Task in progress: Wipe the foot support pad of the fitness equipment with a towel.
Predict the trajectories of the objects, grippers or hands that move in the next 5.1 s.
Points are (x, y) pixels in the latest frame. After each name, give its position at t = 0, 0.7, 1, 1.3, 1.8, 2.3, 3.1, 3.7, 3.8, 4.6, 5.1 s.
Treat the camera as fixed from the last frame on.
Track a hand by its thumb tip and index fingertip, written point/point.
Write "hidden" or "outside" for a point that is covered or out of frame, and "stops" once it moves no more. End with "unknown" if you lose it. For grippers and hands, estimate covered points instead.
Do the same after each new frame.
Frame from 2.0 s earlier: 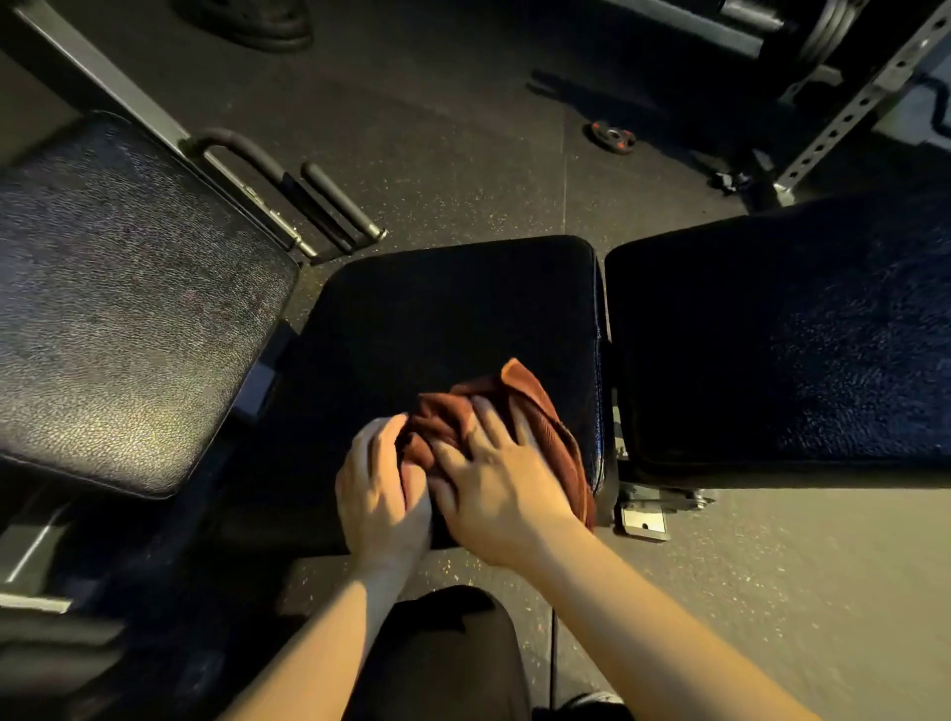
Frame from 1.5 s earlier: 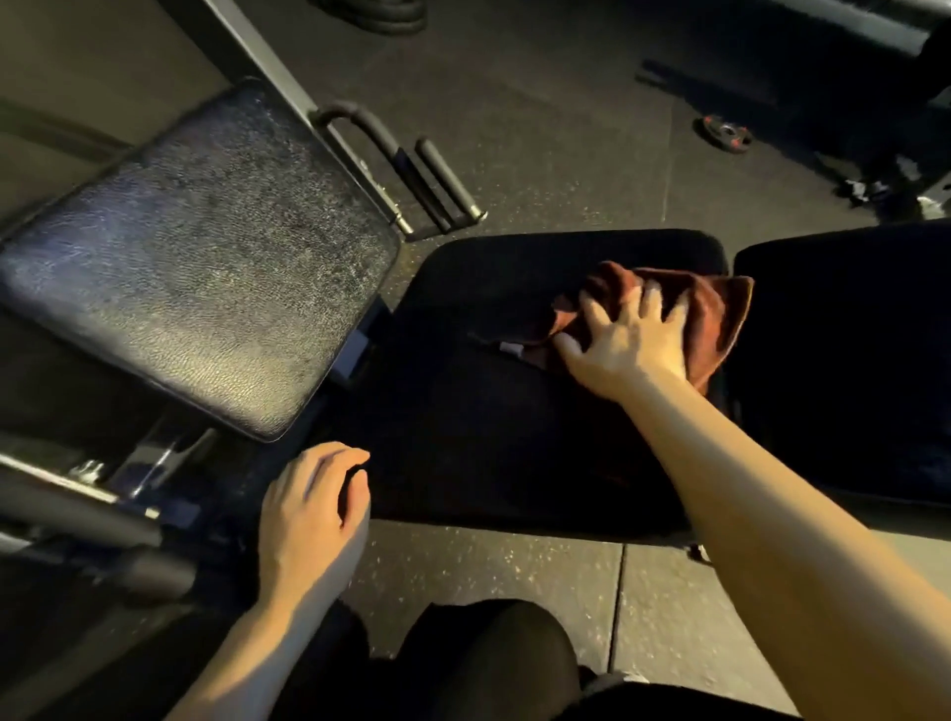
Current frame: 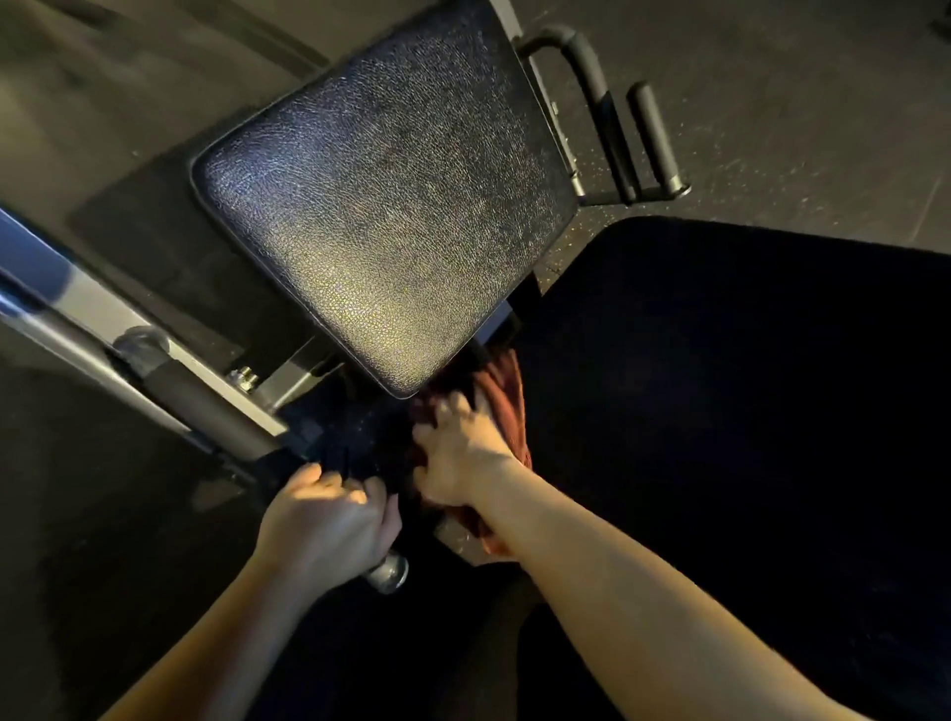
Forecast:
reddish-brown towel: (478, 446) (463, 446) (485, 401) (566, 305) (473, 447) (518, 482) (639, 354) (551, 510) (641, 561) (730, 589) (657, 497)
left hand: (388, 510)/(357, 528) (390, 493)/(356, 521) (387, 492)/(349, 515) (388, 492)/(352, 520) (383, 492)/(352, 513) (387, 493)/(353, 512) (388, 499)/(354, 525) (378, 523)/(333, 544) (377, 523)/(333, 542) (377, 520)/(332, 536) (379, 511)/(345, 533)
right hand: (415, 463)/(422, 427) (418, 439)/(435, 416) (442, 388)/(465, 372) (516, 304)/(535, 274) (415, 438)/(416, 409) (497, 512)/(452, 450) (592, 362)/(594, 321) (573, 564)/(519, 480) (679, 616)/(608, 519) (791, 675)/(722, 559) (587, 485)/(581, 422)

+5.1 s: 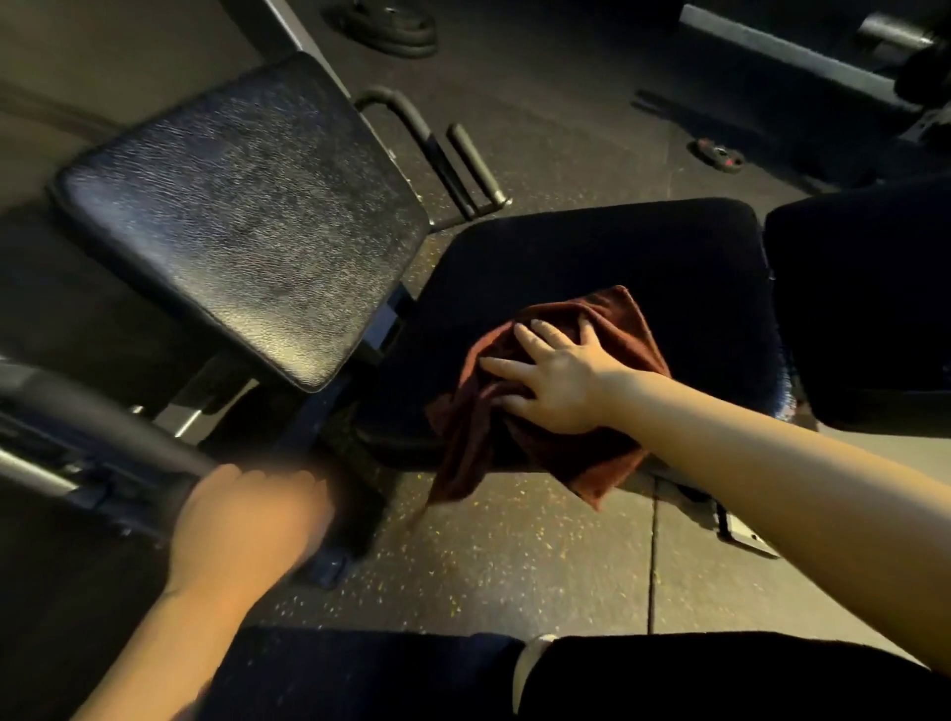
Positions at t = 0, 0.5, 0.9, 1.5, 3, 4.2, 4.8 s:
reddish-brown towel: (550, 389) (407, 331) (261, 272) (163, 192) (149, 220) (187, 255) (128, 214)
left hand: (318, 472)/(285, 510) (322, 474)/(298, 492) (119, 343)/(109, 340) (114, 345)/(120, 368) (115, 343)/(126, 370) (100, 352)/(112, 375) (105, 349)/(117, 368)
right hand: (497, 395)/(479, 356) (416, 286)/(399, 286) (205, 291)/(212, 295) (28, 110)/(77, 123) (67, 208)/(42, 181) (212, 344)/(155, 311) (77, 247)/outside

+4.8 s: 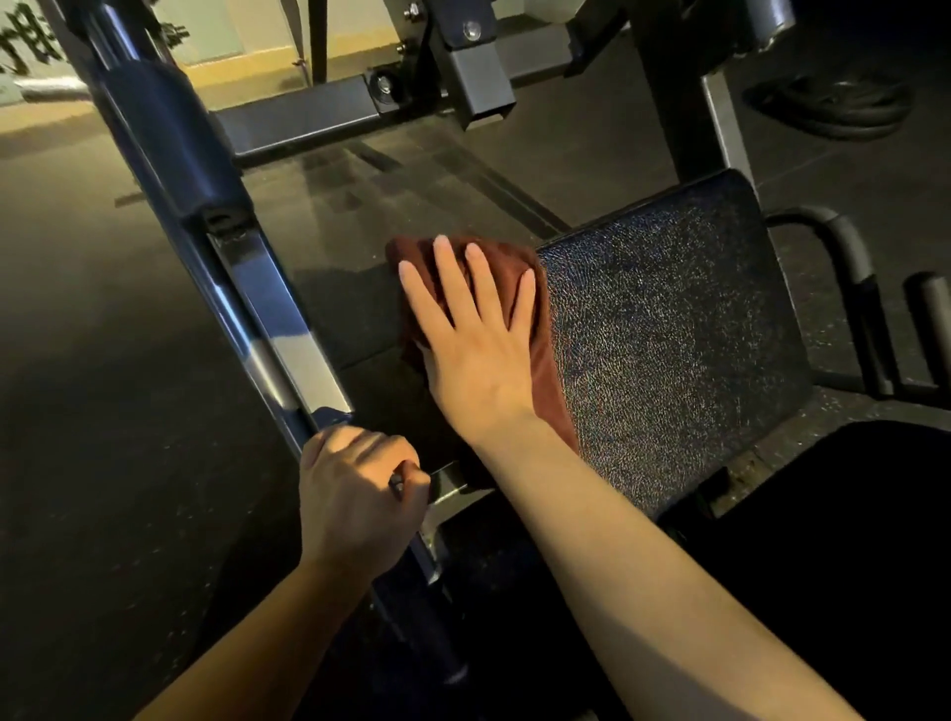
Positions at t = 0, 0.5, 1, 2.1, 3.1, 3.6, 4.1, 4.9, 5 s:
reddish-brown towel: (483, 330) (534, 428) (655, 318) (490, 317) (515, 358) (581, 277) (529, 376) (673, 368) (688, 385)
right hand: (435, 347)/(417, 264) (505, 503)/(534, 428) (659, 274)/(685, 240) (421, 296)/(469, 230) (442, 358)/(439, 279) (577, 211)/(587, 223) (452, 411)/(469, 310) (682, 315)/(713, 288) (699, 341)/(736, 325)

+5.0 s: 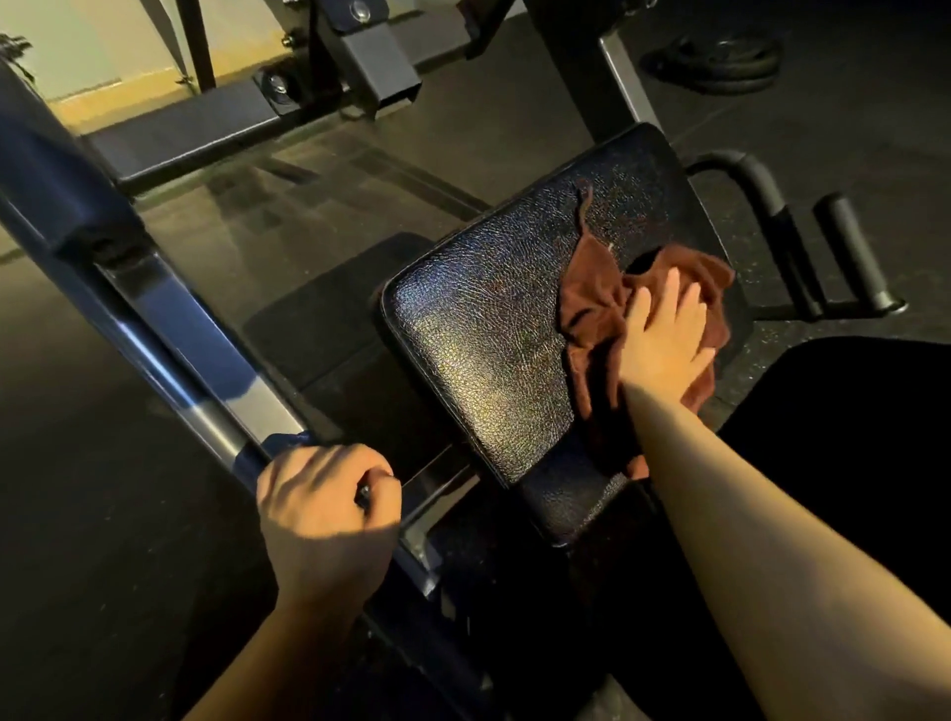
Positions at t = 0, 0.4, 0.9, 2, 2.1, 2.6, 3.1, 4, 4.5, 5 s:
reddish-brown towel: (642, 339) (539, 472) (681, 371) (565, 368) (565, 349) (548, 427) (560, 529) (656, 508) (668, 497) (773, 396)
left hand: (374, 462)/(385, 481) (367, 471)/(382, 484) (375, 464)/(387, 475) (368, 465)/(384, 476) (369, 467)/(384, 481) (371, 468)/(379, 486) (370, 474)/(372, 486) (531, 653)/(484, 679) (533, 629)/(491, 665) (544, 615)/(479, 585)
right hand: (645, 294)/(676, 273) (583, 431)/(624, 457) (684, 316)/(694, 344) (515, 281)/(557, 233) (506, 275)/(554, 230) (493, 515)/(485, 391) (635, 514)/(564, 458) (637, 522)/(624, 482) (608, 537)/(627, 501) (721, 398)/(738, 373)

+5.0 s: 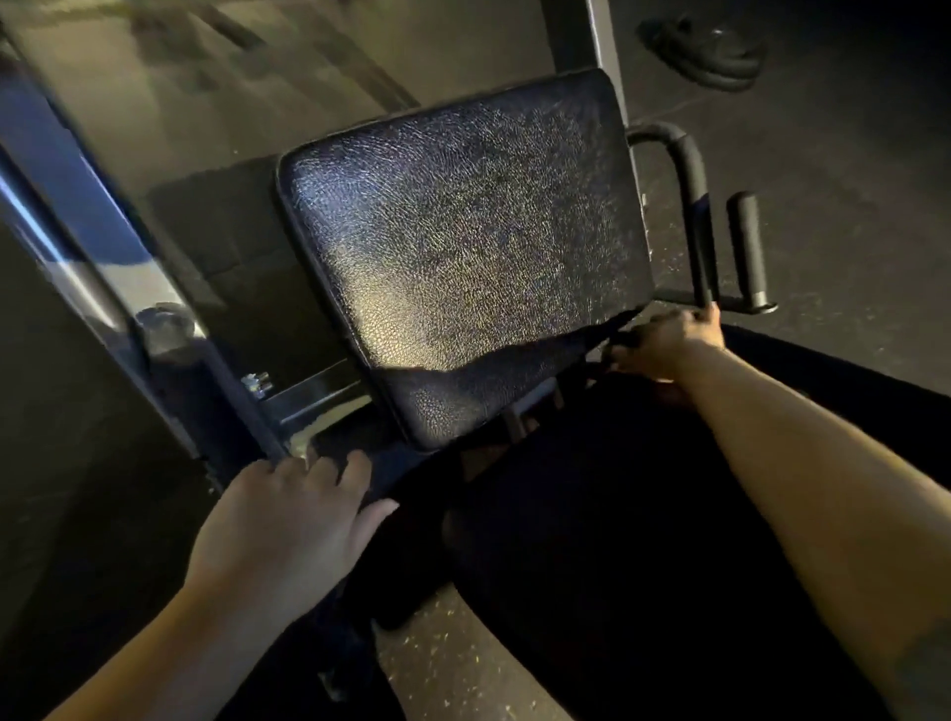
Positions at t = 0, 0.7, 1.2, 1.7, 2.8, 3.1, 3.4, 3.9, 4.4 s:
reddish-brown towel: (651, 364) (507, 460) (532, 633) (537, 633) outside hidden hidden hidden hidden
left hand: (386, 501)/(336, 472) (365, 498)/(319, 515) (431, 539)/(428, 489) (533, 671)/(543, 606) outside unknown
right hand: (607, 357)/(630, 340) (437, 487)/(468, 457) outside/(511, 681) (543, 695)/(482, 620) outside unknown

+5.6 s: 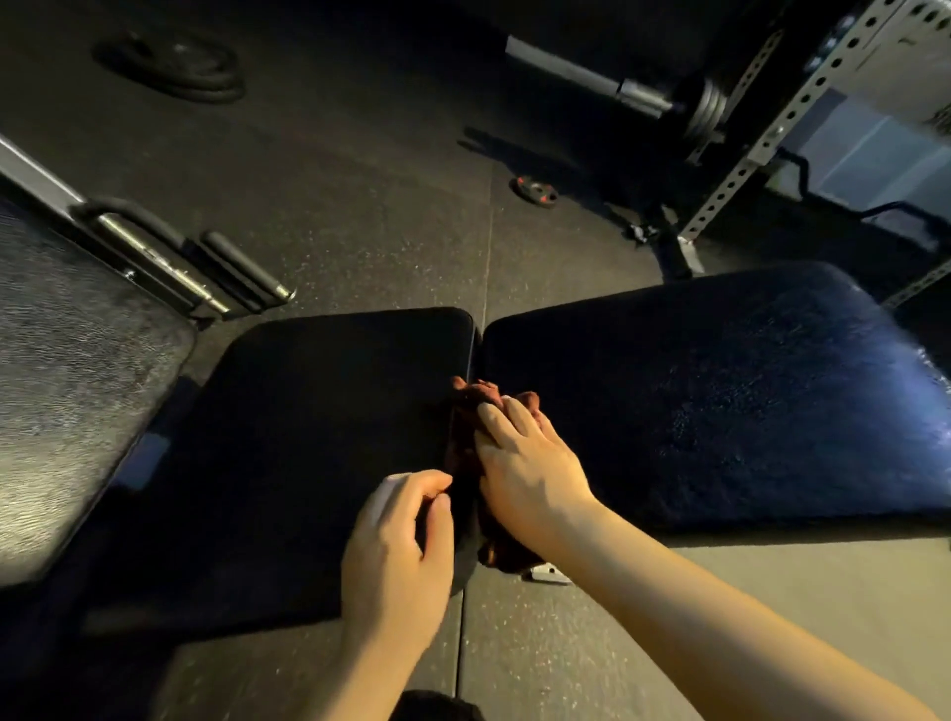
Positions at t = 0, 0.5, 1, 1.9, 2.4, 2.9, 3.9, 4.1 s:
reddish-brown towel: (498, 468) (923, 413) (805, 309) (875, 332) (693, 325) (561, 376) outside hidden
left hand: (439, 493)/(453, 477) (801, 418)/(850, 411) (949, 307)/outside (902, 321)/(916, 298) (802, 395)/(793, 384) (733, 435)/(732, 420) outside unknown
right hand: (473, 465)/(462, 435) (904, 418)/(888, 346) (806, 265)/(801, 273) (831, 289)/(822, 280) (628, 283)/(623, 291) (520, 392)/(495, 373) outside unknown

